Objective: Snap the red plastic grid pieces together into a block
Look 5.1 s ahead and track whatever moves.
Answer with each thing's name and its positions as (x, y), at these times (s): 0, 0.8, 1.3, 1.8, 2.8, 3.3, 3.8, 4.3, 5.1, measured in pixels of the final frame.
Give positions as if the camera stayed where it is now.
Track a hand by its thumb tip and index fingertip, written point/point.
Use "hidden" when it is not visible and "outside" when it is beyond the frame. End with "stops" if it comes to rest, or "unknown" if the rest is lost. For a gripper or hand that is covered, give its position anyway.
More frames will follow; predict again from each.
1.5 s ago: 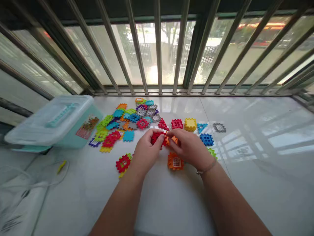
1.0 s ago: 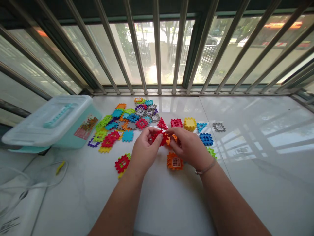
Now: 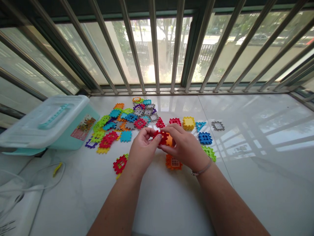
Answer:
left hand: (163, 133)/(156, 134) (164, 136)/(156, 133) (165, 137)/(158, 133) (164, 138)/(159, 133) (163, 134)/(162, 135) (162, 133)/(161, 137) (162, 134)/(161, 138) (162, 133)/(160, 143) (162, 134)/(160, 142)
right hand: (159, 144)/(160, 132) (162, 146)/(159, 132) (162, 145)/(160, 132) (162, 145)/(159, 131) (161, 140)/(166, 127) (160, 140)/(169, 131) (160, 140)/(168, 132) (160, 139)/(167, 129) (161, 140)/(166, 128)

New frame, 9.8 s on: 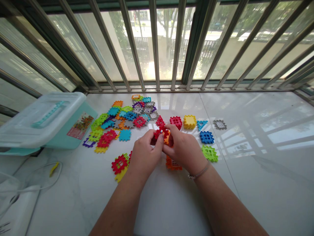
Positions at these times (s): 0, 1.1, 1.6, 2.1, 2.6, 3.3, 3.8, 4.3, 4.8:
right hand: (162, 140)/(164, 129) (160, 139)/(171, 135) (160, 139)/(172, 136) (162, 140)/(171, 136) (165, 140)/(169, 135) (164, 141)/(168, 134) stops

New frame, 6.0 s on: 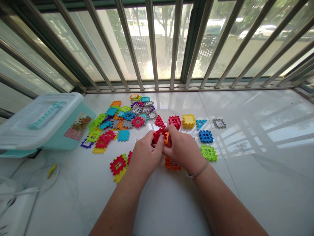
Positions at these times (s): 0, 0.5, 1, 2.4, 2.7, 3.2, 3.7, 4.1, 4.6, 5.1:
red plastic grid piece: (160, 135) (160, 135) (160, 135) (163, 135) (162, 134) (159, 133) (152, 131) (152, 128) (156, 128) (167, 121)
left hand: (162, 137)/(159, 144) (162, 137)/(159, 144) (162, 137)/(159, 144) (159, 131)/(159, 142) (157, 129)/(158, 137) (158, 136)/(155, 126) (156, 134)/(151, 123) (157, 128)/(151, 128) (157, 129)/(162, 128) (157, 128)/(161, 129)
right hand: (164, 141)/(165, 133) (163, 141)/(165, 134) (163, 141)/(165, 134) (157, 142)/(164, 128) (156, 141)/(164, 127) (159, 142)/(159, 126) (165, 133)/(160, 127) (156, 140)/(159, 134) (157, 137)/(164, 129) (167, 130)/(173, 121)

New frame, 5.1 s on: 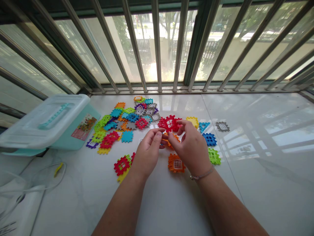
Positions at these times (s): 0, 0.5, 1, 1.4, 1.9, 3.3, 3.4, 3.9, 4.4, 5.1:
red plastic grid piece: (170, 123) (179, 120) stops
bunch of red, green and yellow pieces: (122, 166) (122, 166) (122, 166) (122, 166) (122, 166) (123, 144) (123, 143) (124, 142) hidden hidden
left hand: (161, 131)/(165, 131) (161, 133)/(163, 137) (161, 132)/(163, 138) (161, 132)/(163, 138) (159, 135)/(160, 139) (77, 131)/(84, 150) (81, 130)/(88, 149) (83, 129)/(91, 146) (86, 127)/(97, 144) (124, 124)/(127, 144)
right hand: (171, 133)/(176, 123) (179, 127)/(187, 122) (179, 126)/(186, 122) (178, 126)/(185, 123) (177, 128)/(186, 124) (122, 157)/(129, 140) (123, 155)/(129, 139) (124, 152)/(129, 140) (131, 159)/(127, 156) (156, 158)/(150, 156)

